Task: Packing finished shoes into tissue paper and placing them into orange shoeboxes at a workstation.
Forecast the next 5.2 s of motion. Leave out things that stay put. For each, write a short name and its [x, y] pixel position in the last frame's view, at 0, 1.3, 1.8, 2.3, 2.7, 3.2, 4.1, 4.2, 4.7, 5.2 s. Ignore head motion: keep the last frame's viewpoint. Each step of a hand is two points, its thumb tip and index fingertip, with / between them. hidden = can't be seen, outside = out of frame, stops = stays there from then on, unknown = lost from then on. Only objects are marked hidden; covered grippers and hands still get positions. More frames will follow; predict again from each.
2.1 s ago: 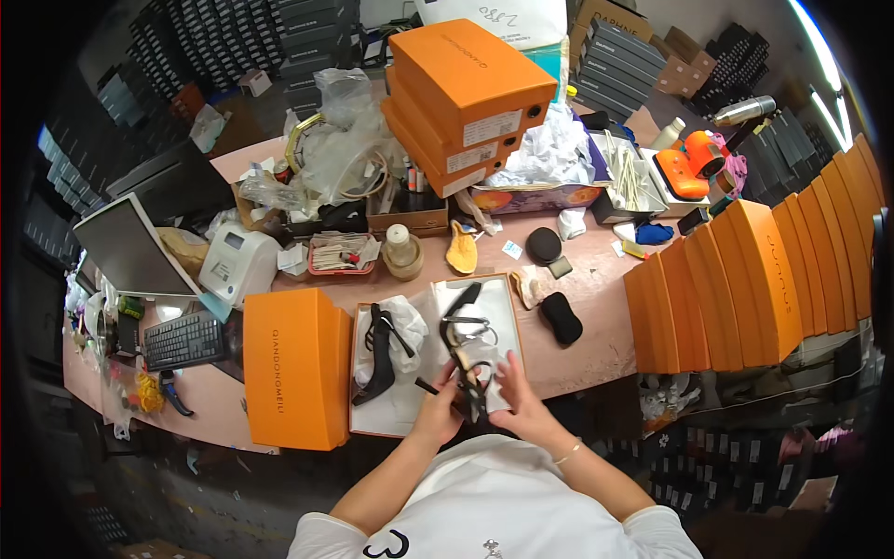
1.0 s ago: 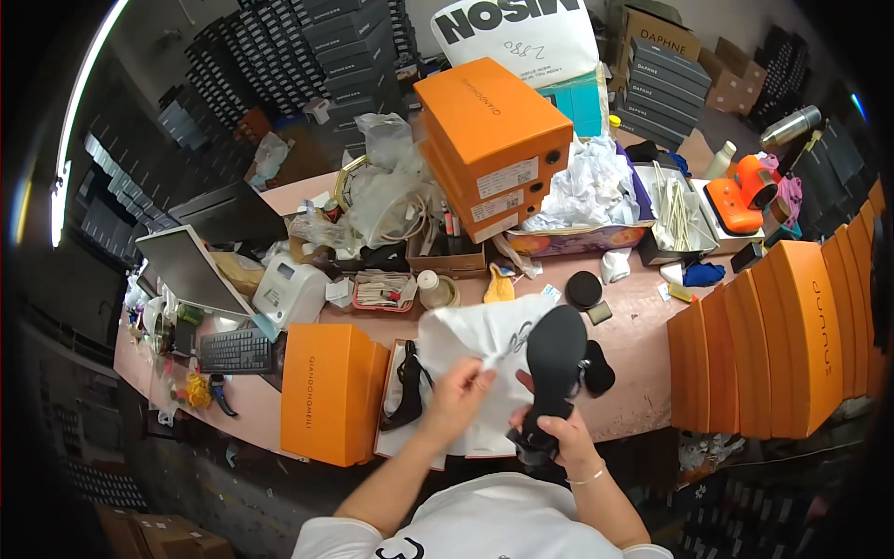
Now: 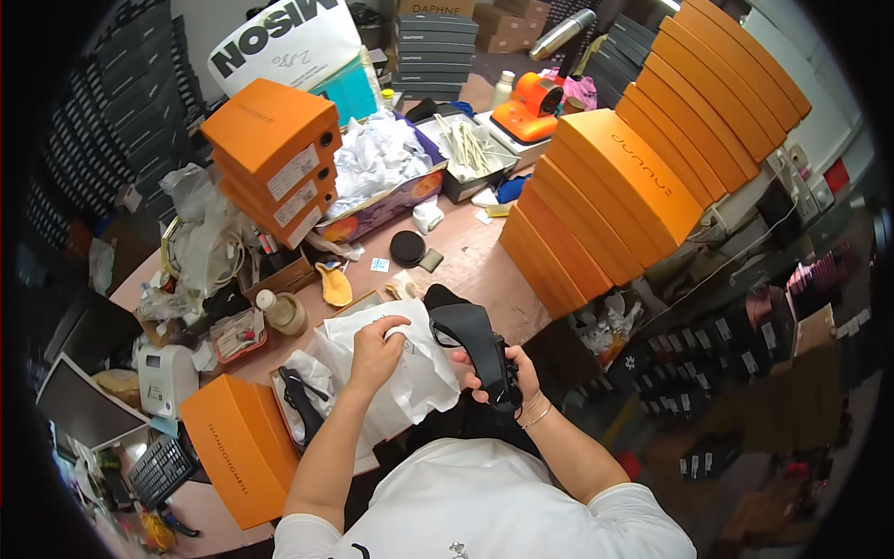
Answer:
white dust bag with script logo: [398, 366] [382, 358] [395, 354] [362, 370] [472, 329] [499, 335] [397, 375] [396, 371] [422, 384] hidden
white foam wrapping sheet: hidden hidden [341, 338] [341, 338] [341, 338] [362, 346] [419, 336] [416, 333] [400, 342] [409, 340]
left hand: [396, 335]/[407, 322] [426, 396]/[434, 369] [462, 404]/[464, 378] [377, 401]/[373, 383] [473, 393]/[445, 356] [400, 381]/[398, 380] [382, 427]/[388, 426] [399, 421]/[396, 419] [409, 418]/[406, 406] [321, 412]/[296, 399]
right hand: [504, 347]/[457, 350] [393, 369]/[383, 345] [392, 362]/[378, 337] [373, 415]/[354, 385] [474, 347]/[471, 335] [510, 335]/[505, 321] [417, 392]/[426, 379] [420, 393]/[425, 378] [444, 346]/[432, 330] [407, 383]/[402, 358]

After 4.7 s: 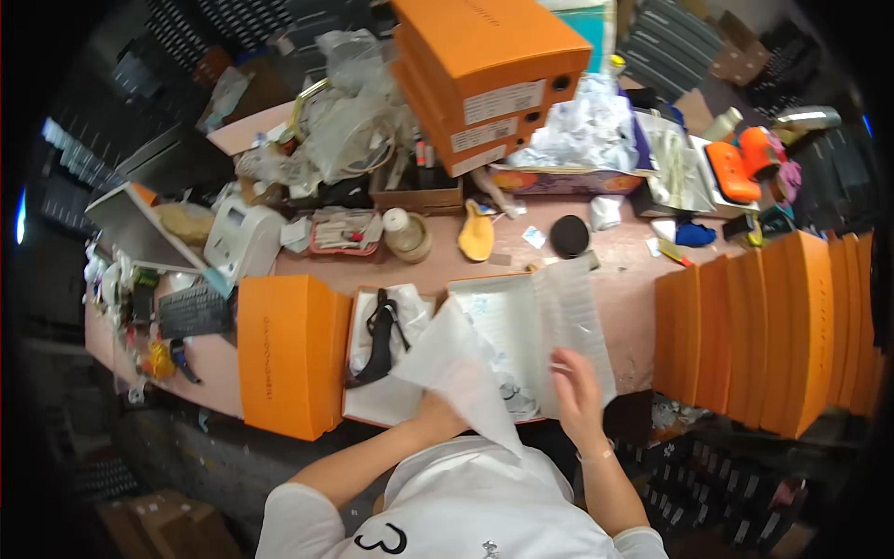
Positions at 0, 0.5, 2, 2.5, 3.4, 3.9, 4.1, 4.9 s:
black high-heeled sandal: [380, 340] [388, 330] [449, 423] [446, 411] hidden hidden hidden hidden
white dust bag with script logo: [407, 316] [407, 316] [410, 328] [409, 348] [440, 365] [397, 379] [432, 406] [517, 350]
white foam wrapping sheet: [524, 352] [528, 344] [542, 348] stops
left hand: [475, 409]/[479, 395] [392, 349]/[373, 321] [401, 353]/[409, 326] [388, 386]/[393, 362] [439, 451]/[466, 429] [386, 402]/[398, 374] [400, 419]/[399, 362] [506, 411]/[490, 376]
right hand: [559, 376]/[558, 353] [496, 377]/[506, 349] [468, 431]/[450, 376] [467, 394]/[422, 388] [407, 381]/[406, 355] [402, 431]/[390, 407] [492, 445]/[473, 417] [564, 407]/[541, 381]

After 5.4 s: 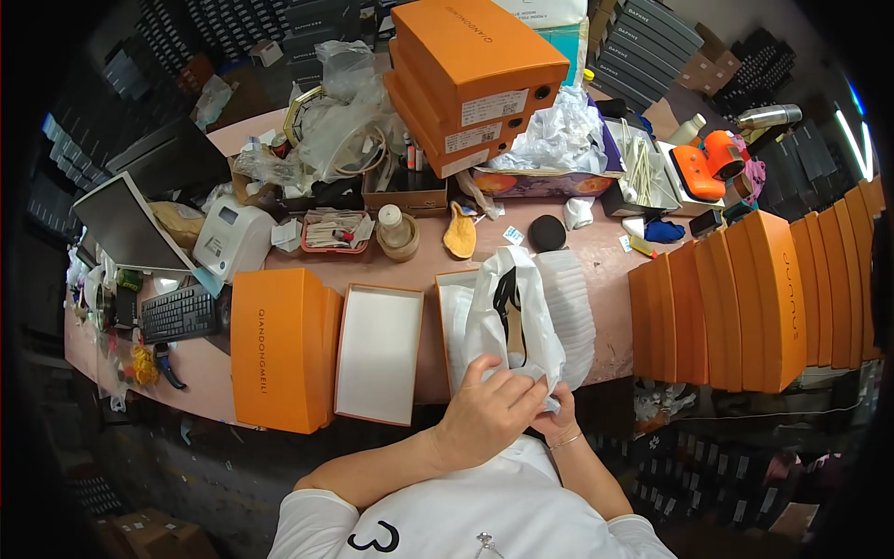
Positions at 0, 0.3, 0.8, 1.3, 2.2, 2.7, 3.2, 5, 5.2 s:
white dust bag with script logo: [514, 328] [496, 339] [484, 333] [487, 326] hidden hidden hidden hidden hidden
white foam wrapping sheet: [566, 314] [566, 314] [566, 314] [548, 327] hidden hidden hidden hidden hidden
orange shoebox base: [478, 335] [478, 335] [478, 335] [478, 335] [472, 336] [626, 234] hidden hidden hidden
orange shoebox lid: [379, 354] [379, 354] [379, 354] [380, 353] [477, 333] [623, 267] hidden hidden hidden
orange shoebox lid: [270, 349] [270, 349] [270, 349] [270, 349] [270, 349] [270, 349] [270, 349] [270, 349] [282, 336]
left hand: [535, 409]/[542, 385] [519, 371]/[491, 300] [499, 332]/[468, 315] [431, 377]/[415, 357] [438, 354]/[441, 347] [515, 297]/[545, 260] unknown
right hand: [554, 383]/[529, 366] [552, 386]/[541, 356] [495, 362]/[513, 331] [539, 336]/[556, 308] [498, 318]/[507, 328] [644, 444]/[725, 354] unknown

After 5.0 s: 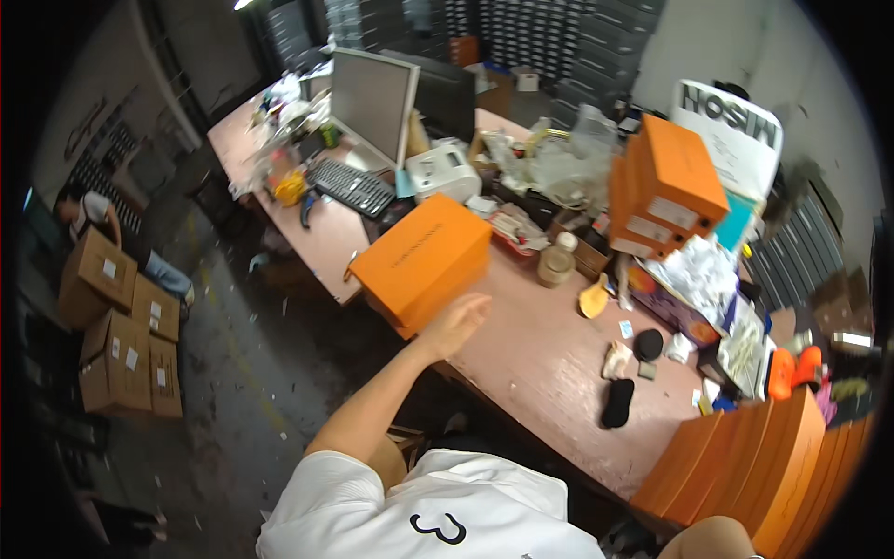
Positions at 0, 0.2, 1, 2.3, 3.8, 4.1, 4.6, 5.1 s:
orange shoebox lid: [419, 252] [427, 253] [541, 367] [477, 319] stops
orange shoebox base: [441, 284] [444, 277] [540, 377] [546, 368] stops
black high-heeled sandal: hidden hidden hidden hidden hidden [576, 380] [548, 374] [527, 323]
white dust bag with script logo: hidden hidden hidden [558, 316] [495, 370] [496, 358] [502, 295] [502, 295]
left hand: [482, 309]/[484, 295] [379, 248]/[373, 241] [508, 373]/[498, 363] [561, 364]/[550, 344] [478, 314]/[475, 326] [456, 287]/[454, 298] [521, 321]/[527, 349] [509, 319]/[532, 337]

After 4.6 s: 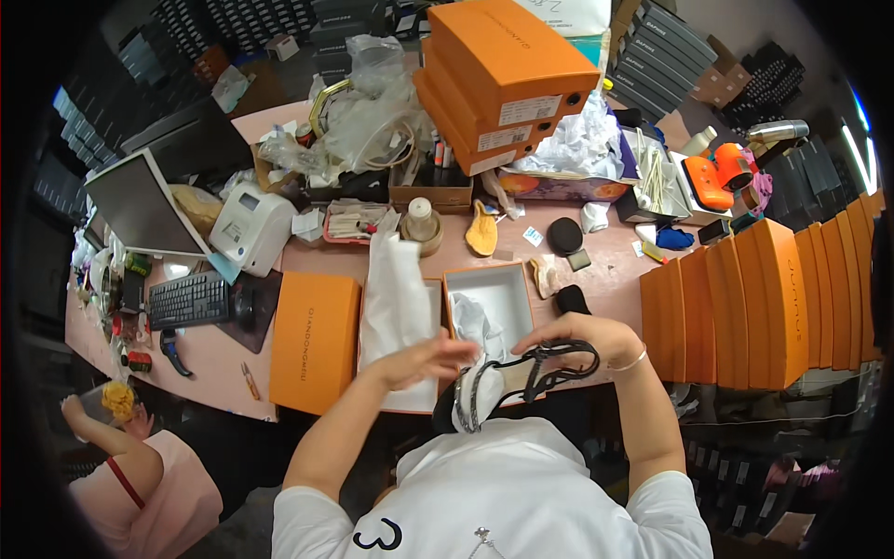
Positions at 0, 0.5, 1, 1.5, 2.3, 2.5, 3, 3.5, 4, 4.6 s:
black high-heeled sandal: [514, 380] [453, 334] [474, 356] [476, 316] [447, 306] [458, 345] [421, 357] [449, 379] [457, 399] [487, 405]
black peanut-shaped sponge: [573, 305] [573, 305] [573, 305] [571, 309] [517, 320] [461, 315] [435, 401] [459, 361] [474, 357] [495, 352]
left hand: [447, 335]/[469, 346] [432, 340]/[467, 337] [445, 336]/[490, 327] [483, 303]/[480, 287] [419, 285]/[444, 276] [429, 322]/[458, 309] [386, 338]/[436, 324] [417, 362]/[461, 352] [435, 389]/[479, 382] [464, 409]/[504, 409]
right hand: [546, 360]/[520, 343] [462, 394]/[448, 356] [503, 333]/[475, 343] [558, 324]/[574, 299] [524, 332]/[522, 309] [463, 345]/[465, 336] [435, 402]/[433, 395] [457, 370]/[452, 354] [478, 427]/[463, 417] [526, 376]/[506, 366]

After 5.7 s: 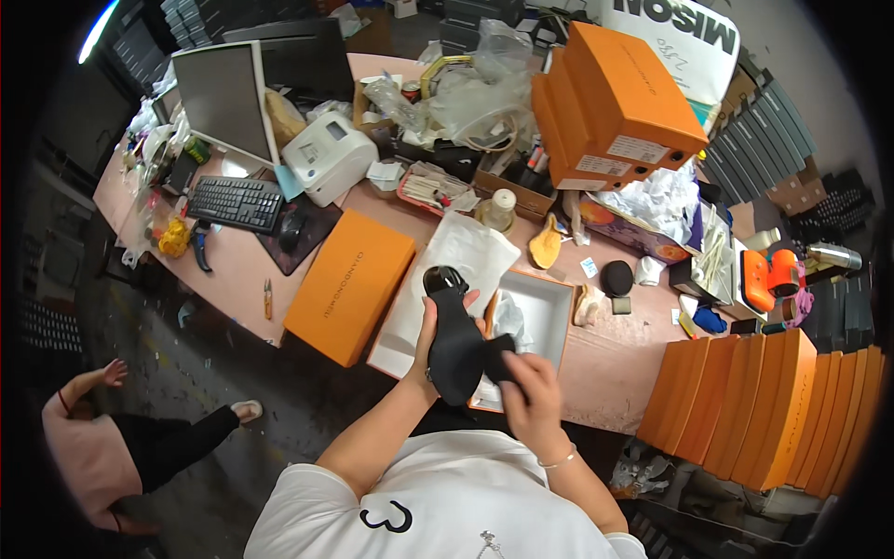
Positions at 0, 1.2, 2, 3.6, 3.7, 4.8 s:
black high-heeled sandal: [453, 333] [436, 276] stops
black high-heeled sandal: hidden hidden [632, 365] [528, 323] [519, 324] [499, 352]
white dust bag with script logo: [511, 324] [485, 357] [506, 278] [542, 321] stops
black peanut-shaped sponge: [499, 359] [624, 331] [624, 331] [517, 367] [514, 368] [508, 335]
left hand: [423, 296]/[476, 295] [429, 303]/[454, 304] [505, 331]/[505, 328] [518, 295]/[544, 321] [511, 288]/[539, 315] [485, 352]/[506, 348]
right hand: [494, 391]/[490, 367] [551, 388]/[548, 371] [649, 391]/[640, 394] [525, 377]/[532, 371] [519, 380]/[524, 373] [518, 357]/[522, 343]

